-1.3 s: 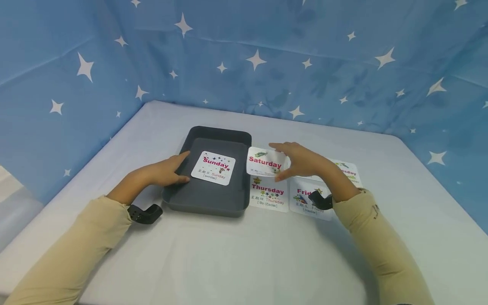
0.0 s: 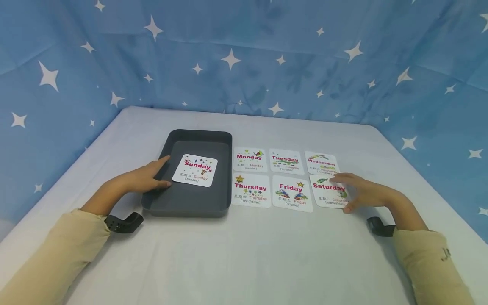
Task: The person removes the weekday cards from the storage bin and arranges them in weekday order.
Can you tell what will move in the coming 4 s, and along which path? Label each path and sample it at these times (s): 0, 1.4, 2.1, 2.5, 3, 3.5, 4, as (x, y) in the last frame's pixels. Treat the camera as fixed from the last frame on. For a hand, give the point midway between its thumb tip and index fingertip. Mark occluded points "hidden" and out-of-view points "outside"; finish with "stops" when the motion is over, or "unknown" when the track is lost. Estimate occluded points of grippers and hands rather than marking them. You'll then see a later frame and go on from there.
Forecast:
white Sunday card: (195, 170) (195, 170) (195, 170) (192, 172) (191, 175) (206, 163) (259, 188)
right hand: (341, 197) (317, 175) (202, 169) (199, 172) (198, 177) (214, 168) (266, 193)

